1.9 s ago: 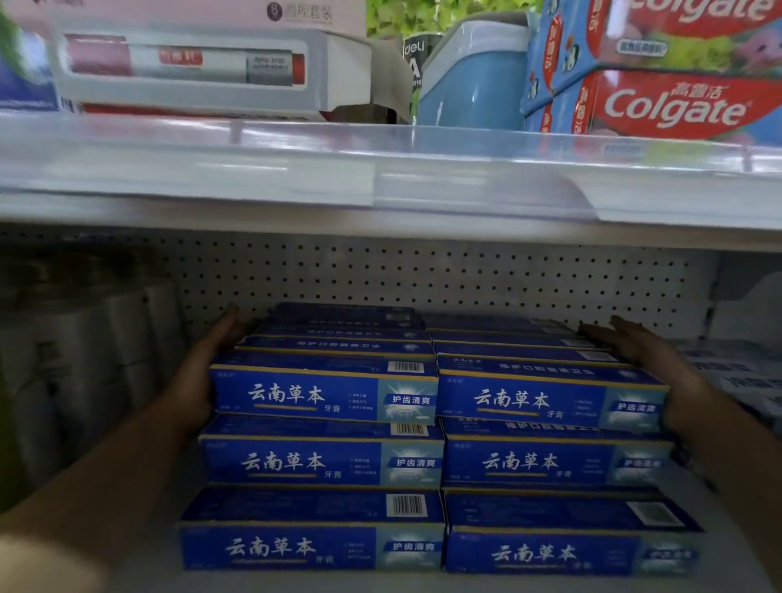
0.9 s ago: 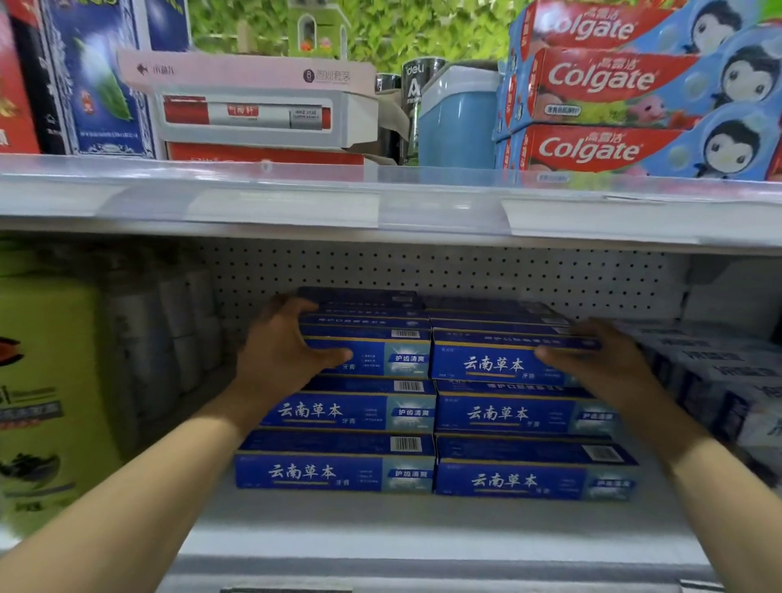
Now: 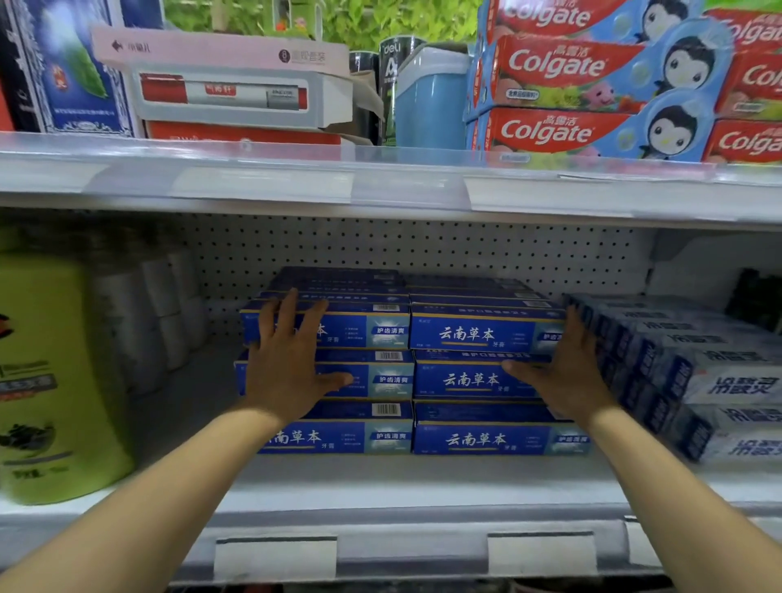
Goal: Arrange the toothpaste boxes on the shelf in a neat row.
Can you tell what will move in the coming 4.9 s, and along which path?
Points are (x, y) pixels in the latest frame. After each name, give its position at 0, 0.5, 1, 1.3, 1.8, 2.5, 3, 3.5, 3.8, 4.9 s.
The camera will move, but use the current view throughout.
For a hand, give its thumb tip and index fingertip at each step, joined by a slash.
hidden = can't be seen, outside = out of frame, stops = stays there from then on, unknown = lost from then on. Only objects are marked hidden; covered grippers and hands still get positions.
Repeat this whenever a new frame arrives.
left hand: (352, 371)/(320, 295) (413, 352)/(397, 302) (419, 369)/(408, 297) (415, 378)/(391, 300) (410, 383)/(391, 309) (438, 454)/(398, 379) (413, 439)/(374, 380) (315, 406)/(243, 357) (306, 405)/(251, 361) (255, 339)/(264, 321)
right hand: (500, 360)/(568, 303) (545, 333)/(560, 316) (553, 329)/(550, 335) (545, 365)/(542, 360) (560, 365)/(563, 366) (559, 426)/(566, 415) (568, 389)/(580, 379) (465, 403)/(484, 358) (392, 420)/(415, 347) (337, 356)/(374, 314)

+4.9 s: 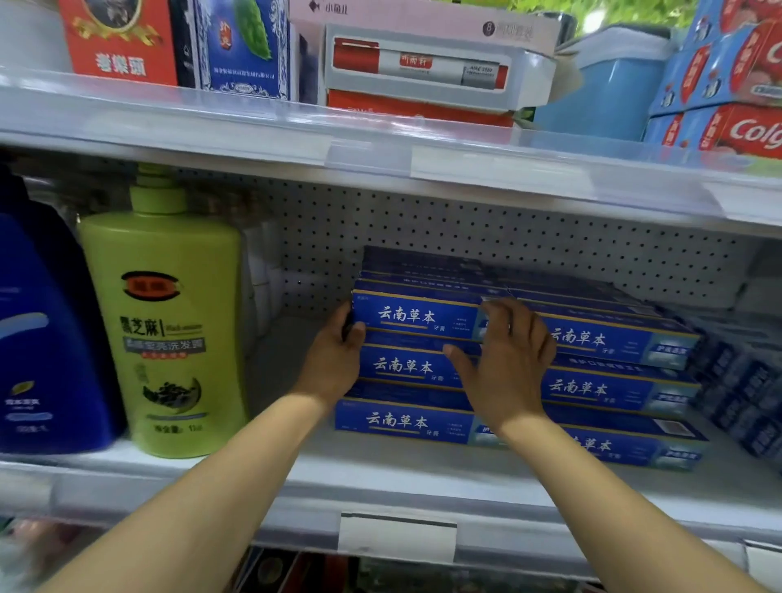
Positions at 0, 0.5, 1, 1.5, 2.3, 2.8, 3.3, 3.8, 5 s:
left hand: (362, 319)/(368, 302) (356, 276)/(377, 298) (329, 301)/(349, 321) (366, 380)/(366, 345) (333, 328)/(335, 320) (346, 294)/(364, 302) (357, 285)/(386, 302) (344, 274)/(374, 292) (376, 284)/(361, 278)
right hand: (444, 344)/(482, 306) (448, 318)/(482, 277) (443, 357)/(480, 307) (401, 393)/(434, 319) (376, 353)/(406, 290) (348, 343)/(383, 285) (355, 340)/(390, 288) (370, 321)/(411, 281) (649, 340)/(669, 320)

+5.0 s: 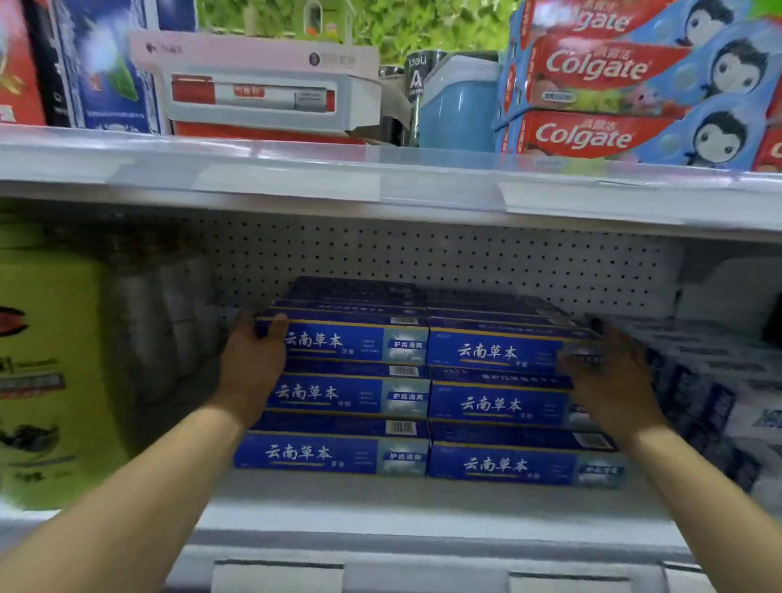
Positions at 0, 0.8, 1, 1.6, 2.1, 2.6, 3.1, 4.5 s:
left hand: (282, 310)/(273, 306) (422, 316)/(398, 287) (446, 322)/(414, 296) (488, 302)/(459, 296) (527, 346)/(502, 319) (507, 361)/(517, 324) (517, 361)/(507, 314) (499, 398)/(472, 316)
right hand: (560, 349)/(584, 328) (583, 299)/(564, 316) (572, 300)/(553, 309) (571, 294)/(547, 310) (554, 296)/(547, 309) (575, 320)/(559, 318) (569, 299)/(558, 319) (581, 403)/(581, 393)

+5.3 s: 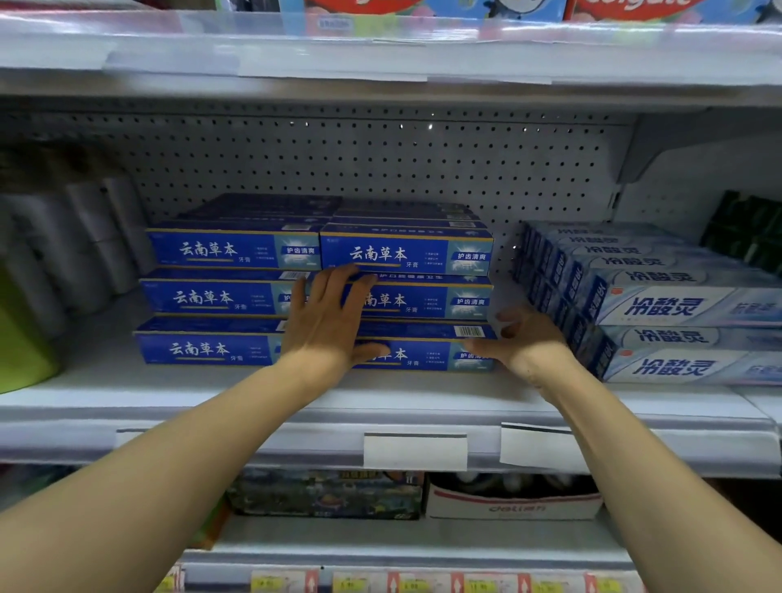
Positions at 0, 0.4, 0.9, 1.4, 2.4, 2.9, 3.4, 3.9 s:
left hand: (385, 346)/(365, 275) (299, 364)/(263, 294) (232, 337)/(159, 275) (209, 327)/(163, 280) (312, 330)/(292, 263) (383, 340)/(355, 267) (341, 384)/(308, 307) (238, 460)/(200, 356)
right hand: (459, 343)/(487, 324) (389, 328)/(428, 305) (299, 339)/(337, 312) (295, 312)/(334, 292) (398, 342)/(451, 299) (469, 360)/(510, 317) (462, 386)/(495, 320) (400, 441)/(449, 339)

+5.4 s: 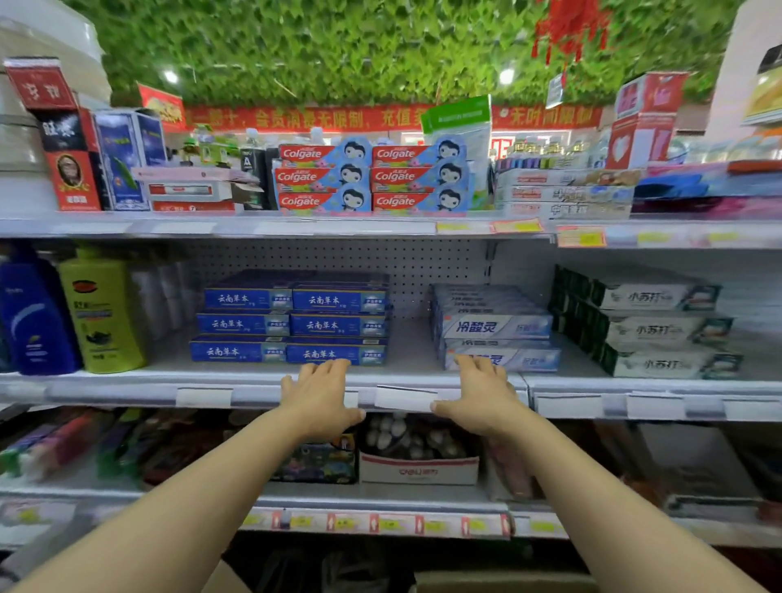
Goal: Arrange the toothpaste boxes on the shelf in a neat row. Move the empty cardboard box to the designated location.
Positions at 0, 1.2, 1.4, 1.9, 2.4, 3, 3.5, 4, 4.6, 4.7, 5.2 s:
left hand: (366, 404)/(349, 354) (387, 523)/(369, 458) (327, 569)/(308, 504) outside outside outside outside outside outside outside outside
right hand: (429, 400)/(455, 350) (495, 541)/(524, 479) (440, 576)/(472, 514) outside outside outside outside outside outside outside outside

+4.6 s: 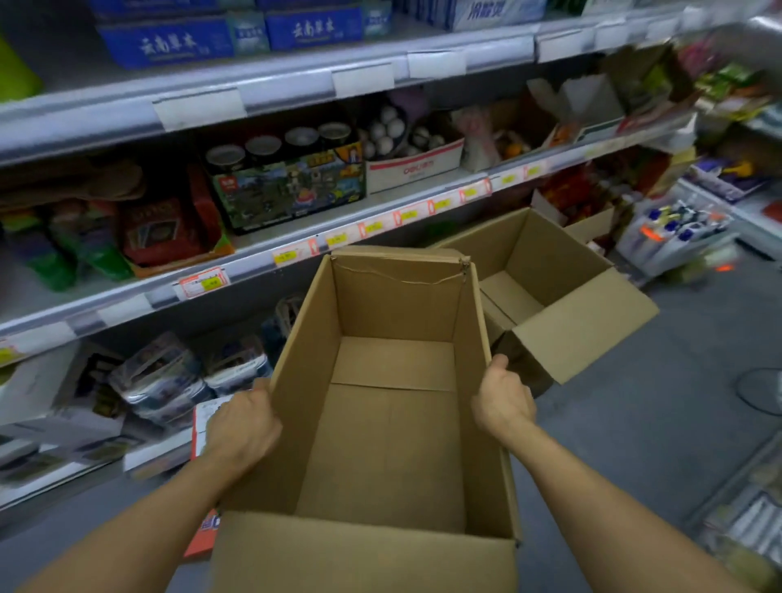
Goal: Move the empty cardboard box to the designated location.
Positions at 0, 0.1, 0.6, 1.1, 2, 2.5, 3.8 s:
empty open cardboard box: (385, 416) (400, 408) (482, 349) (629, 293) outside outside outside
left hand: (267, 404)/(266, 389) (274, 392)/(272, 375) (351, 312)/(346, 305) (542, 236)/(536, 226) (761, 155)/(761, 149) (770, 127)/(765, 123) (733, 122)/(727, 117)
right hand: (499, 384)/(501, 364) (513, 372)/(513, 353) (608, 320)/(619, 297) outside outside outside outside

